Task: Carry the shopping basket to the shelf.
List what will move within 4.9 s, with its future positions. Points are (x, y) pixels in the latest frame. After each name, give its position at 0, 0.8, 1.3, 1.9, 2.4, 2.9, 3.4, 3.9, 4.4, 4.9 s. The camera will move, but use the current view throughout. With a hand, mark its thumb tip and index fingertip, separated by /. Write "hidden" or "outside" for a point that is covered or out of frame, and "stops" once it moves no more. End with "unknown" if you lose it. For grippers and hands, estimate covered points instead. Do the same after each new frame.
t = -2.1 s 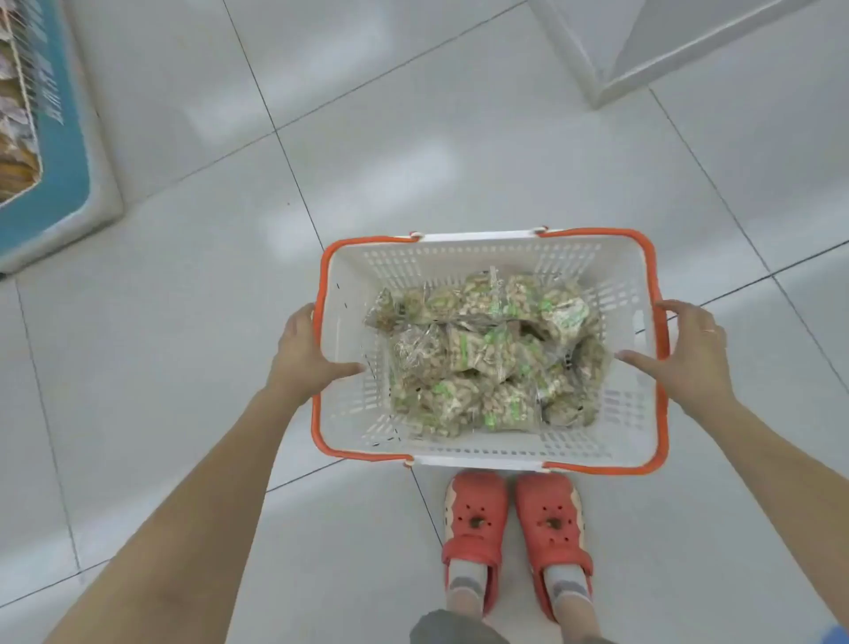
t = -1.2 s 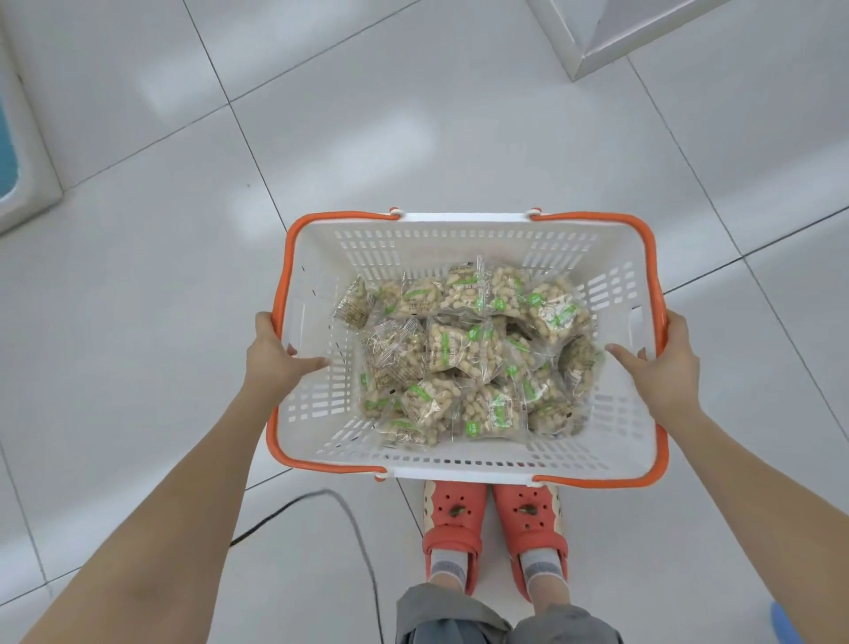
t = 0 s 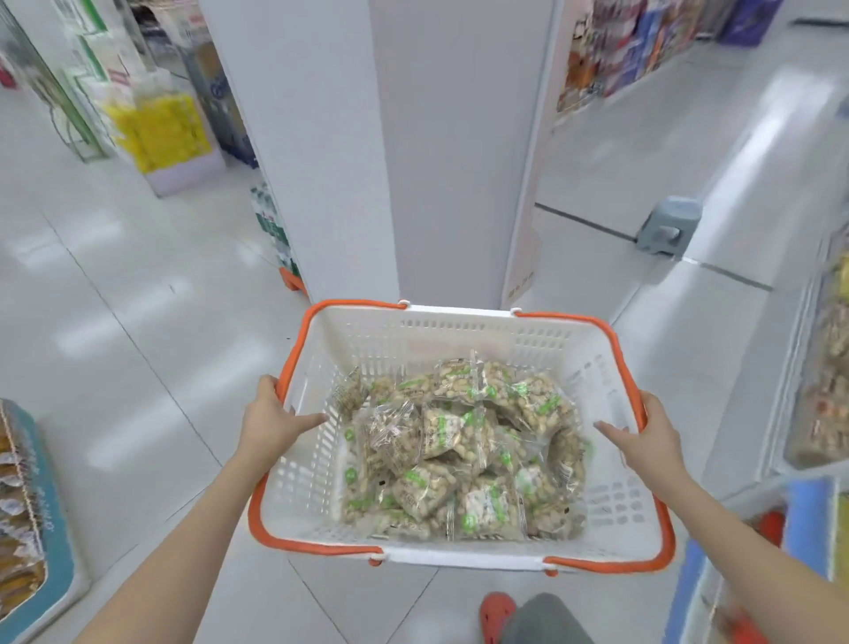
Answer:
white shopping basket with orange handles: (459, 436) (651, 241) (708, 164) (761, 104) (779, 77) (804, 60) (847, 50) outside (838, 135) (808, 174)
left hand: (328, 414)/(286, 396) (524, 244)/(501, 237) (605, 178)/(593, 171) (675, 126)/(663, 119) (707, 99)/(698, 93) (745, 83)/(738, 77) (794, 76)/(791, 70) (826, 110)/(832, 102) (803, 169)/(809, 164) (782, 199)/(788, 194)
right hand: (595, 420)/(624, 395) (742, 294)/(765, 286) (781, 229)/(804, 227) (819, 165)/(839, 162) (828, 135)/(847, 136) (841, 125)/outside outside outside (805, 199)/(811, 201) (770, 232)/(769, 228)

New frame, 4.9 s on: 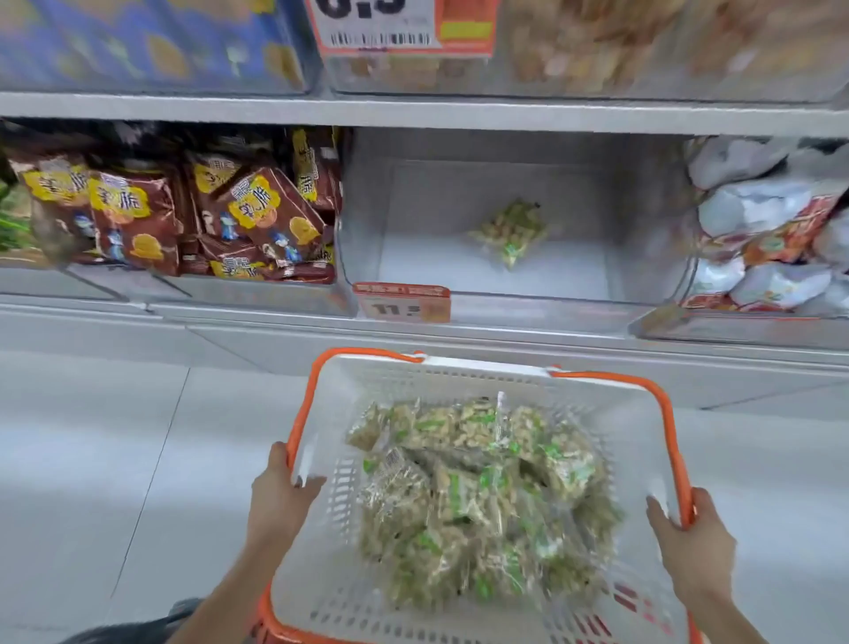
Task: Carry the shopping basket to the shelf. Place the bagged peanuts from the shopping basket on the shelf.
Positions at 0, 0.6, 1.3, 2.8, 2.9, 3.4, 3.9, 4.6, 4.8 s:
white shopping basket with orange handles: (484, 505) (464, 474) (456, 475) (469, 396) stops
clear bag of peanuts with green label: hidden hidden (496, 427) (508, 429) (506, 430) (497, 393) (470, 368) (506, 362) (520, 354)
clear bag of peanuts with green label: hidden hidden hidden (390, 423) (397, 428) (444, 382) (384, 337) (432, 342) (452, 341)
left hand: (318, 474)/(295, 466) (329, 451)/(307, 446) (329, 472)/(306, 447) (405, 476)/(394, 457) (406, 459)/(395, 445) (456, 377)/(453, 349) (373, 313)/(399, 314) (468, 405)/(449, 297) (477, 384)/(475, 300)
right hand: (651, 501)/(674, 519) (590, 463)/(609, 473) (587, 478)/(605, 464) (508, 449)/(529, 410) (501, 441)/(518, 407) (473, 387)/(499, 340) (454, 356)/(481, 285) (488, 346)/(540, 272) (505, 331)/(534, 275)

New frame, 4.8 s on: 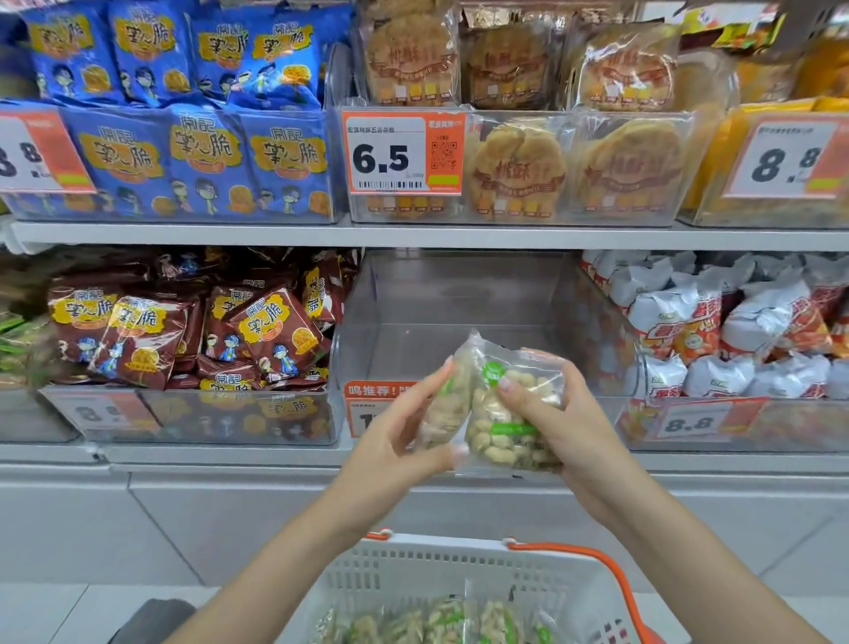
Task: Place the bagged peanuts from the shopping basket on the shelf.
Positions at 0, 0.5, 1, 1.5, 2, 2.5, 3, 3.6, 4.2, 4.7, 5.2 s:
clear bag of peanuts with green label: (515, 414) (499, 433) (480, 417) (499, 397) (456, 415) (401, 313) (367, 302) (362, 304) (351, 300) stops
clear bag of peanuts with green label: (447, 405) (418, 416) (419, 404) (458, 403) hidden hidden hidden hidden hidden hidden hidden
clear bag of peanuts with green label: (485, 363) (485, 363) (485, 363) (485, 363) (485, 363) (485, 363) (485, 363) (485, 363) (485, 363) (452, 363) (393, 312)
left hand: (477, 447)/(464, 367) (447, 428)/(415, 362) (423, 394)/(437, 384) (468, 453)/(452, 425) (504, 467)/(474, 398) (429, 453)/(405, 390) (409, 430)/(404, 388) (409, 437)/(407, 391) (412, 437)/(407, 387) (413, 442)/(410, 392) (419, 332)/(358, 296)
right hand: (496, 389)/(512, 352) (480, 407)/(477, 383) (482, 391)/(477, 378) (521, 364)/(504, 361) (473, 411)/(512, 346) (432, 319)/(461, 319) (381, 309)/(426, 289) (399, 322)/(427, 306) (432, 323)/(460, 307) (444, 353)/(458, 342) (428, 317)/(436, 309)

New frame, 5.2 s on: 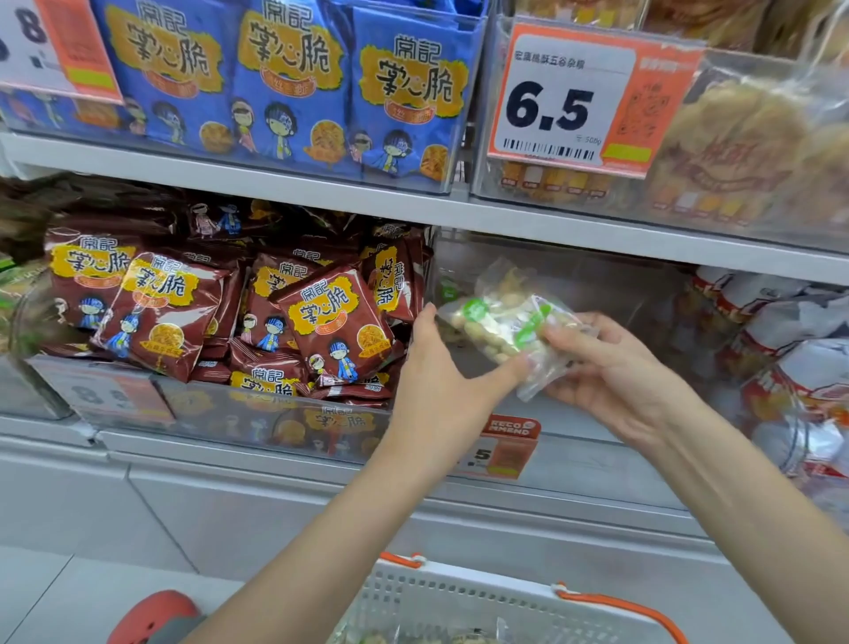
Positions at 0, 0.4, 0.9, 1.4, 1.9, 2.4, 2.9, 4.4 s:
clear bag of peanuts with green label: (511, 327) (491, 349) (470, 321) (462, 326) stops
clear bag of peanuts with green label: hidden hidden hidden hidden hidden outside outside (645, 639)
clear bag of peanuts with green label: hidden hidden hidden hidden hidden outside outside (530, 634)
left hand: (546, 359)/(443, 292) (508, 355)/(475, 327) (493, 434)/(502, 405) (489, 425)/(503, 402) (454, 448)/(455, 455) outside outside (542, 583)/(471, 554)
right hand: (545, 336)/(548, 324) (503, 352)/(493, 322) (473, 314)/(499, 302) (464, 321)/(491, 317) (534, 398)/(554, 375) outside outside outside/(613, 618)

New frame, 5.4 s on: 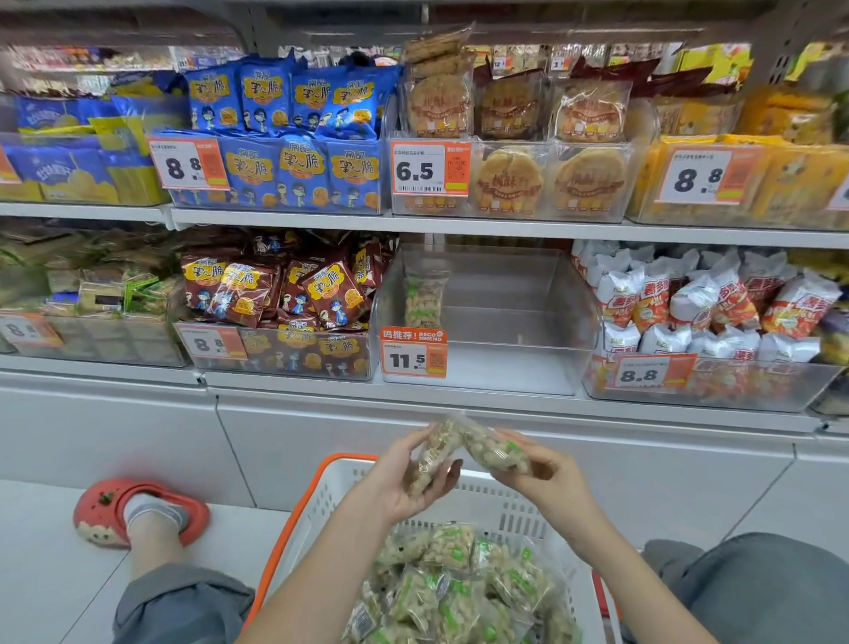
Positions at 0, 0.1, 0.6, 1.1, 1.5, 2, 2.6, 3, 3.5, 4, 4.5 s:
clear bag of peanuts with green label: (494, 449) (490, 448) (514, 426) (495, 456) (471, 473) (473, 480) (482, 449) (477, 447) (486, 454) (492, 435) (495, 323)
clear bag of peanuts with green label: (435, 458) (437, 467) (457, 469) (439, 459) (433, 491) (454, 527) hidden hidden hidden hidden hidden
left hand: (444, 428)/(454, 453) (446, 440)/(455, 457) (453, 482)/(458, 459) (433, 457)/(434, 457) (453, 443)/(464, 461) (463, 513)/(472, 441) (468, 420)/(478, 417) (491, 439)/(465, 423) (502, 444)/(479, 412) (499, 477)/(478, 425) (434, 395)/(413, 332)
right hand: (492, 474)/(486, 440) (490, 476)/(484, 449) (505, 449)/(508, 431) (524, 481)/(485, 443) (505, 480)/(457, 454) (473, 495)/(466, 454) (494, 445)/(489, 438) (486, 462)/(489, 446) (484, 459)/(509, 417) (486, 447)/(500, 414) (464, 336)/(488, 318)

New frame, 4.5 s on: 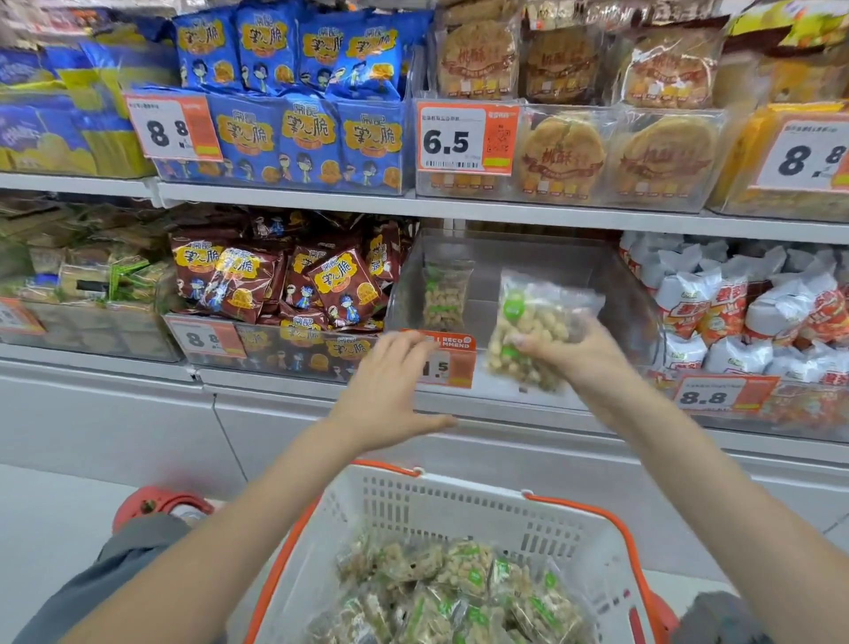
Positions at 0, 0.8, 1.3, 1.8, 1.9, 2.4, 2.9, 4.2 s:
clear bag of peanuts with green label: (537, 332) (442, 307) stops
clear bag of peanuts with green label: hidden hidden hidden (457, 555) (457, 555) (462, 555) (489, 533) (518, 412)
clear bag of peanuts with green label: hidden hidden hidden (418, 547) (418, 547) (422, 555) (420, 540) (461, 420)
left hand: (462, 418)/(438, 339) (398, 421)/(425, 346) (391, 414)/(425, 348) (411, 513)/(421, 493) (396, 551)/(399, 530) (420, 540)/(410, 574) (416, 545)/(413, 545) (456, 374)/(472, 377)
right hand: (502, 350)/(528, 324) (429, 318)/(469, 291) (427, 319)/(455, 309) (525, 416)/(533, 396) (505, 501)/(506, 478) (447, 557)/(482, 567) (484, 549)/(504, 537) (525, 441)/(516, 415)

